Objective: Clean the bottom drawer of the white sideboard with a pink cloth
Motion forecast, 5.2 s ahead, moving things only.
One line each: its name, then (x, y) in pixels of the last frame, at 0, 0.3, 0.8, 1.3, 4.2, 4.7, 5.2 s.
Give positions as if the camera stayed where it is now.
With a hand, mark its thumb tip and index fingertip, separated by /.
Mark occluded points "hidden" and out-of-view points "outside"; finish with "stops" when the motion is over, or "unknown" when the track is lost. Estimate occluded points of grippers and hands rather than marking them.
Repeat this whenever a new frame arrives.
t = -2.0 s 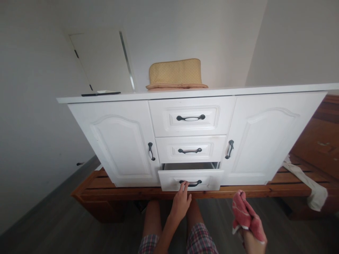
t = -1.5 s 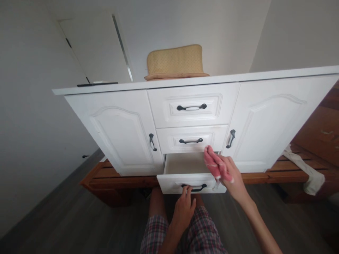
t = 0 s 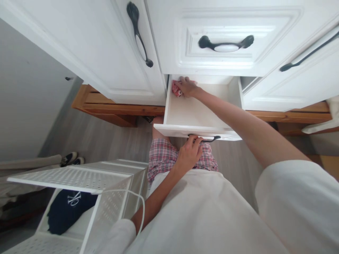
pink cloth: (177, 89) (177, 107) (181, 121) (194, 88) (215, 121) hidden hidden
white drawer with black handle: (202, 116) (204, 116) (205, 116) (204, 115) (205, 118) (205, 112) (208, 96)
left hand: (200, 146)/(203, 139) (201, 146)/(203, 140) (199, 144)/(203, 140) (200, 144)/(204, 140) (200, 144)/(204, 140) (199, 134)/(204, 130) (199, 106)/(205, 104)
right hand: (181, 97)/(175, 82) (187, 113)/(174, 102) (192, 119)/(179, 117) (200, 94)/(193, 84) (224, 126)/(218, 123) unknown

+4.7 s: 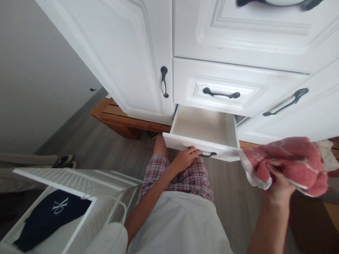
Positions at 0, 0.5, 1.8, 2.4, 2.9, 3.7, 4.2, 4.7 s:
pink cloth: hidden hidden (255, 135) (219, 115) (175, 109) (195, 130) (203, 124) (212, 116)
white drawer with black handle: (203, 138) (206, 125) (206, 121) stops
left hand: (197, 156)/(202, 154) (199, 131)/(204, 130) (169, 146)/(170, 140) (166, 150)/(161, 141) stops

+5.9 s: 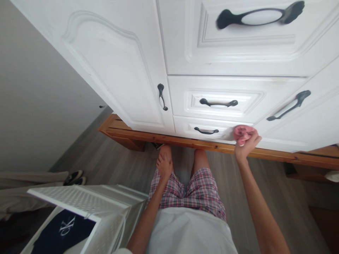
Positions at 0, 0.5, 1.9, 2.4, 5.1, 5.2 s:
pink cloth: (244, 133) (189, 122) (239, 194) (243, 187) (183, 102) (183, 102)
white drawer with black handle: (219, 100) (219, 100) (220, 100) (218, 99) (225, 136) (225, 136)
left hand: (169, 161)/(164, 153) (168, 161)/(164, 153) (219, 116)/(227, 104) (220, 117)/(228, 104) (229, 172)/(234, 169) (230, 173)/(234, 169)
right hand: (243, 134)/(244, 133) (191, 125)/(190, 122) (236, 199)/(240, 198) (242, 193)/(245, 191) (188, 106)/(183, 100) (189, 106)/(183, 99)

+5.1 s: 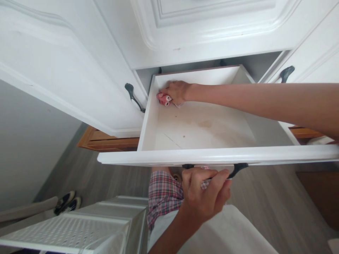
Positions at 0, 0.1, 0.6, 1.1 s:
pink cloth: (164, 99) (164, 99) (169, 132) (188, 138)
left hand: (221, 177)/(226, 173) (222, 177)/(226, 172) (228, 183)/(227, 173) (226, 177)/(226, 172)
right hand: (170, 102)/(164, 96) (171, 102)/(163, 95) (176, 133)/(164, 129) (196, 149)/(191, 149)

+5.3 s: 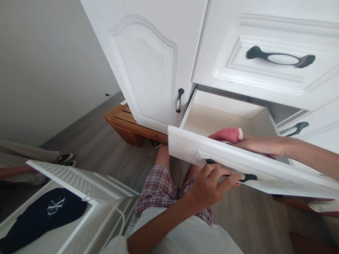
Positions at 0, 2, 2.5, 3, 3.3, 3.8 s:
pink cloth: hidden (198, 125) (194, 127) (192, 133) (191, 130) (193, 115)

